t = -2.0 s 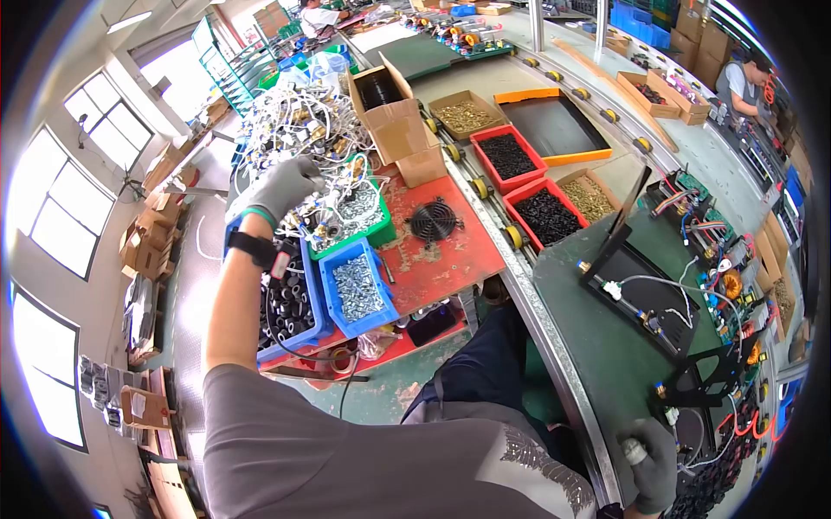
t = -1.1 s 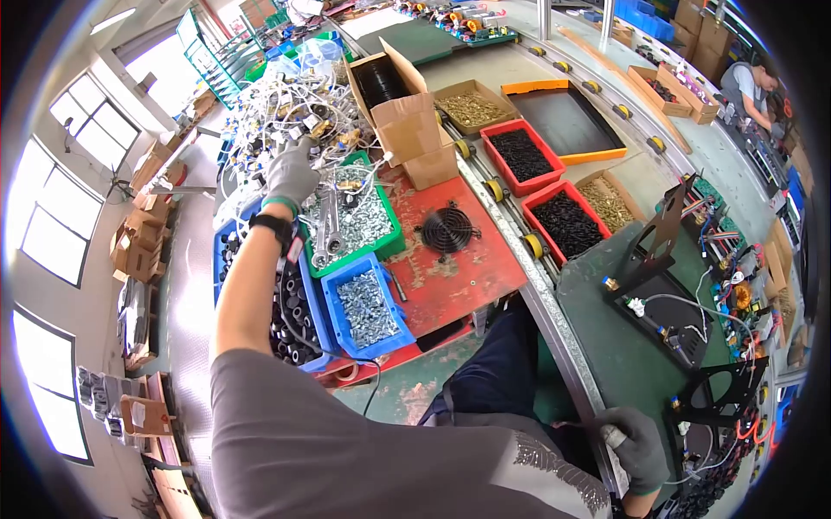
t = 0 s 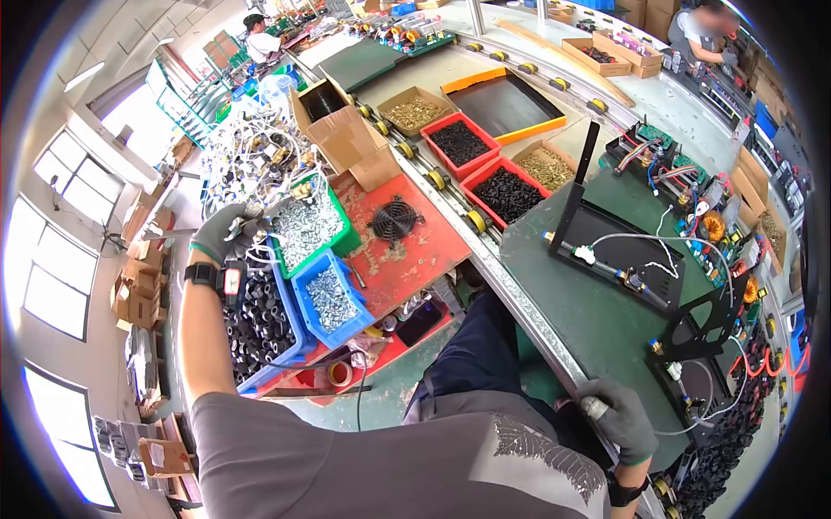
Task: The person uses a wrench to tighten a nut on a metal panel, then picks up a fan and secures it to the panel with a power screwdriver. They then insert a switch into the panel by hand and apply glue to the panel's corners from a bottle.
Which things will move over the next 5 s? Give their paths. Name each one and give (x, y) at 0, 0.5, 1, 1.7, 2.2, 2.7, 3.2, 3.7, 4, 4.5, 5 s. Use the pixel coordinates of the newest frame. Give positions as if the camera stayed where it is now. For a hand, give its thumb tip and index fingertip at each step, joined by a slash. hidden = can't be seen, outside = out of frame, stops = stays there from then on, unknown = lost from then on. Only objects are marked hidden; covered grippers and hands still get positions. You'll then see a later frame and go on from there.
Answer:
long combination wrench with ring end: (257, 215) (291, 235) (500, 304) (500, 269) (496, 262) (492, 260) (500, 238) (489, 227) (490, 216) (515, 178) (511, 205)
double open-end wrench: (252, 223) (301, 214) (487, 328) (653, 215) (604, 185) (581, 188) (571, 195) (567, 202) (567, 199) hidden hidden
black L-shaped metal panel with long tube: (608, 244) (608, 244) (608, 244) (608, 244) (609, 230) (605, 229) (607, 241) (600, 232) (602, 230) (599, 228) (603, 233)
left hand: (251, 207)/(258, 219) (287, 246)/(304, 247) (499, 320)/(502, 336) (486, 295)/(487, 297) (480, 282)/(481, 278) (474, 276)/(478, 274) (472, 251)/(470, 259) (470, 232)/(461, 246) (482, 209)/(477, 229) (525, 176)/(520, 182) (529, 208)/(511, 212)
right hand: (584, 407)/(583, 394) (567, 382)/(567, 358) (498, 324)/(504, 299) (631, 217)/(627, 218) (596, 190)/(599, 197) (573, 193)/(581, 198) (568, 190)/(571, 192) (566, 191)/(571, 181) stops

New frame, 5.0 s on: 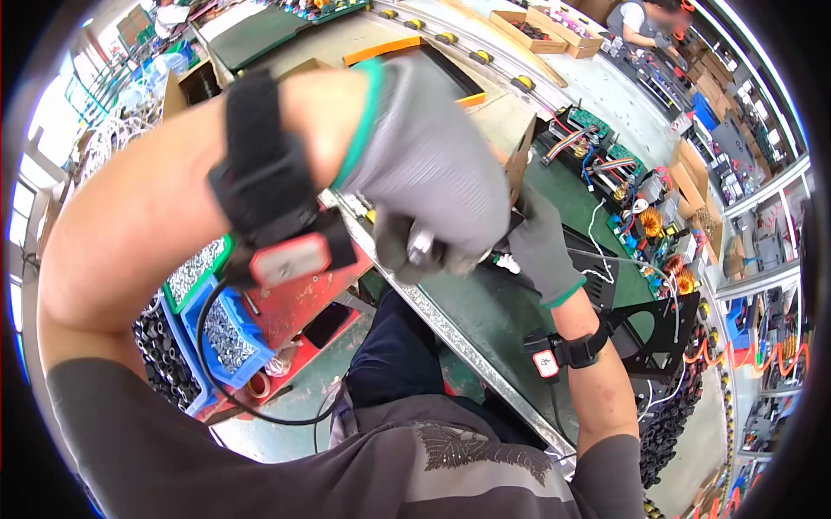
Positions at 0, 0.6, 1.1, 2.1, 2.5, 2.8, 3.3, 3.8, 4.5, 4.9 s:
long combination wrench with ring end: (426, 244) (428, 304) (429, 319) (395, 297) (401, 286) (417, 292) (443, 306) (440, 320) (405, 305) (408, 287)
left hand: (454, 256)/(425, 252) (426, 313)/(429, 286) (414, 367)/(415, 324) (386, 321)/(381, 333) (400, 294)/(389, 327) (449, 298)/(428, 318) (433, 361)/(417, 346) (435, 356)/(421, 341) (398, 331)/(395, 333) (420, 296)/(405, 317)
right hand: (499, 196)/(497, 189) (499, 198)/(497, 190) (508, 216)/(496, 193) (519, 215)/(502, 185) (508, 209)/(495, 191) (502, 201)/(497, 190) (497, 194)/(502, 190) (492, 207)/(494, 189) (492, 194)/(494, 182) (492, 198)/(496, 186)

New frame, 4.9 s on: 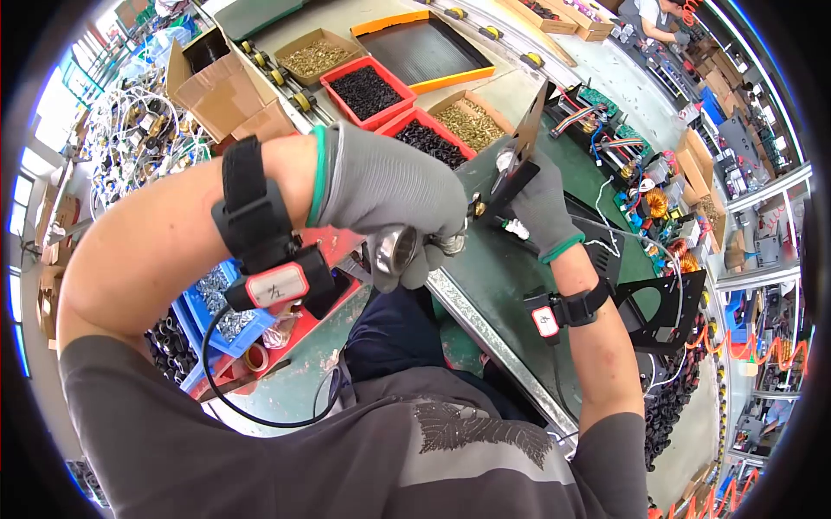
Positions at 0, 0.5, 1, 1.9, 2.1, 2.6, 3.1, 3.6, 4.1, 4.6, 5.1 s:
long combination wrench with ring end: (422, 237) (460, 203) (498, 251) (460, 256) (401, 224) (572, 356) (585, 357) (579, 360) (595, 358) (608, 340) (629, 305)
double open-end wrench: (506, 171) (507, 168) (504, 155) (683, 248) (738, 429) (666, 338) (653, 322) (648, 326) (665, 329) stops
black L-shaped metal panel with looped tube: (660, 318) (660, 318) (660, 318) (660, 318) (660, 318) (666, 359) (652, 345) (659, 343) (659, 351) stops
left hand: (435, 248)/(418, 270) (491, 235)/(445, 236) (523, 276)/(486, 288) (479, 256)/(447, 279) (420, 246)/(391, 247) (571, 384)/(552, 370) (583, 380)/(567, 372) (582, 380)/(566, 370) (597, 379)/(571, 386) (605, 368)/(597, 355) (640, 349)/(616, 343)
right hand: (503, 163)/(507, 151) (503, 158)/(510, 156) (505, 162)/(509, 156) (662, 272)/(665, 254) (744, 419)/(741, 398) (667, 340)/(662, 334) (652, 328)/(652, 321) (644, 334)/(649, 325) (650, 325)/(648, 319) stops

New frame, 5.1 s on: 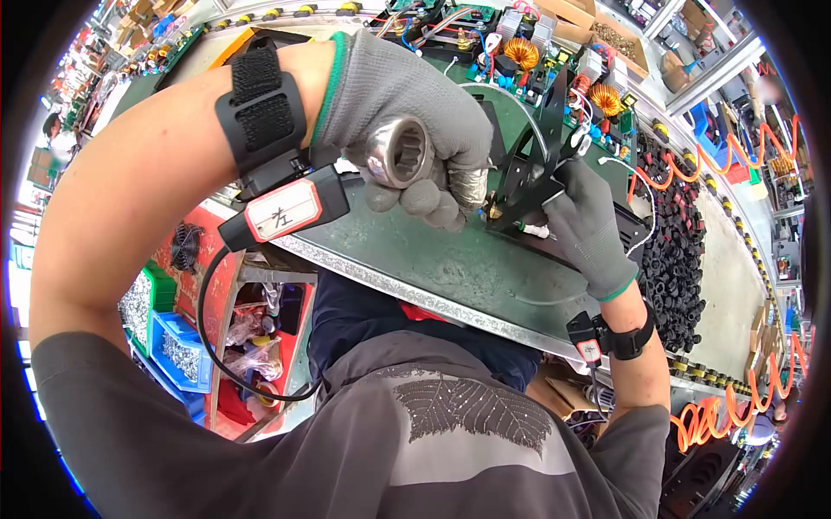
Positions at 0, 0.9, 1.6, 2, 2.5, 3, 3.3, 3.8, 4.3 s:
long combination wrench with ring end: (422, 166) (449, 282) (417, 288) (407, 283) (416, 245) (430, 190) (439, 234) (473, 291) (445, 301)
double open-end wrench: (569, 162) (560, 161) (569, 159) (573, 151) (570, 148) (560, 154) (560, 153) (555, 155) (572, 144)
left hand: (476, 211)/(456, 220) (450, 326)/(422, 309) (412, 313)/(409, 301) (410, 300)/(402, 300) (409, 273)/(396, 253) (469, 232)/(431, 230) (428, 264)/(436, 234) (473, 338)/(461, 302) (447, 327)/(436, 306)
right hand: (537, 171)/(533, 169) (536, 171)/(533, 163) (560, 190)/(541, 158) (550, 180)/(539, 160) (536, 163)/(532, 163) (538, 167)/(535, 158) (536, 168)/(535, 162) (535, 166)/(538, 160) (545, 164)/(543, 153)

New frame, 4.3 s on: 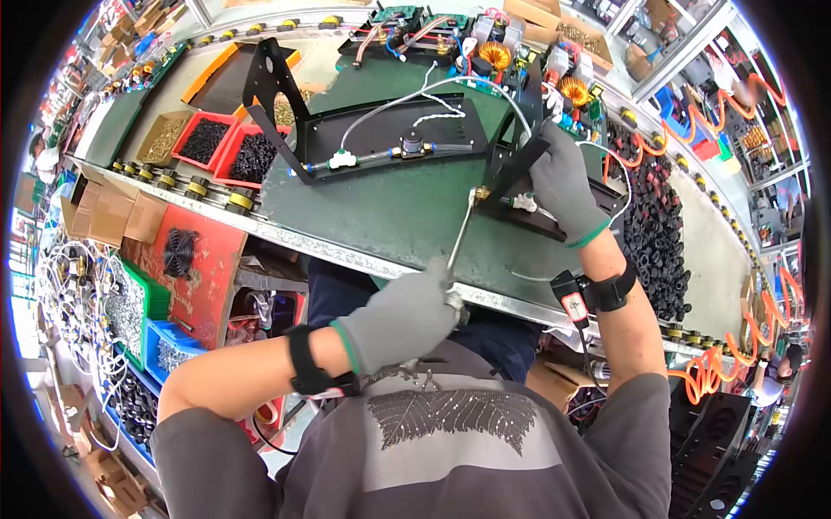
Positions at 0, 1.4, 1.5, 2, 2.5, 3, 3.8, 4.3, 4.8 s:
long combination wrench with ring end: (448, 275) (485, 173) (483, 179) (474, 241) (472, 252) (424, 271) (142, 335) (150, 212) (198, 186)
double open-end wrench: (548, 123) (532, 128) (534, 126) (529, 124) (536, 118) (689, 251) (141, 316) (153, 194) (195, 171)
left hand: (452, 299)/(439, 282) (472, 191)/(469, 174) (500, 199)/(473, 181) (481, 272)/(460, 241) (443, 312)/(442, 293) (450, 285)/(433, 291) (146, 316)/(158, 317) (167, 189)/(170, 221) (214, 177)/(201, 188)
right hand: (526, 142)/(523, 135) (514, 138)/(517, 133) (516, 133)/(519, 130) (514, 123)/(516, 123) (519, 124)/(518, 129) (672, 262)/(695, 241) (410, 307)/(382, 277) (450, 292)/(433, 277) (461, 285)/(448, 273)

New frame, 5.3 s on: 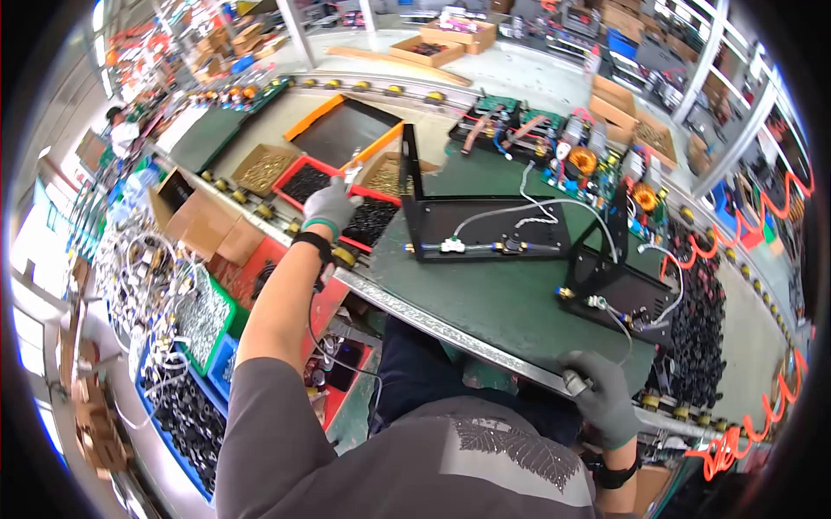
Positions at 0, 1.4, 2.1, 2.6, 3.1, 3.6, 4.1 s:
black L-shaped metal panel with long tube: (461, 224) (461, 224) (461, 224) (471, 226) (514, 258) (600, 281) (600, 281)
black L-shaped metal panel with looped tube: (613, 283) (608, 280) (621, 294) (607, 304) (598, 302) (606, 301) (606, 301)
small black square fan: (662, 374) (662, 374) (662, 374) (662, 374) (662, 374) (664, 366) (720, 341)
left hand: (360, 198)/(337, 186) (573, 314)/(579, 293) (487, 313)/(479, 281) (423, 271)/(424, 249) (523, 343)/(505, 329) (570, 375)/(541, 344) (713, 367)/(723, 260)
right hand: (569, 374)/(566, 361) (600, 305)/(596, 298) (592, 345)/(605, 308) (587, 342)/(584, 330) (613, 371)/(616, 338) (659, 378)/(669, 368) (705, 371)/(720, 350)

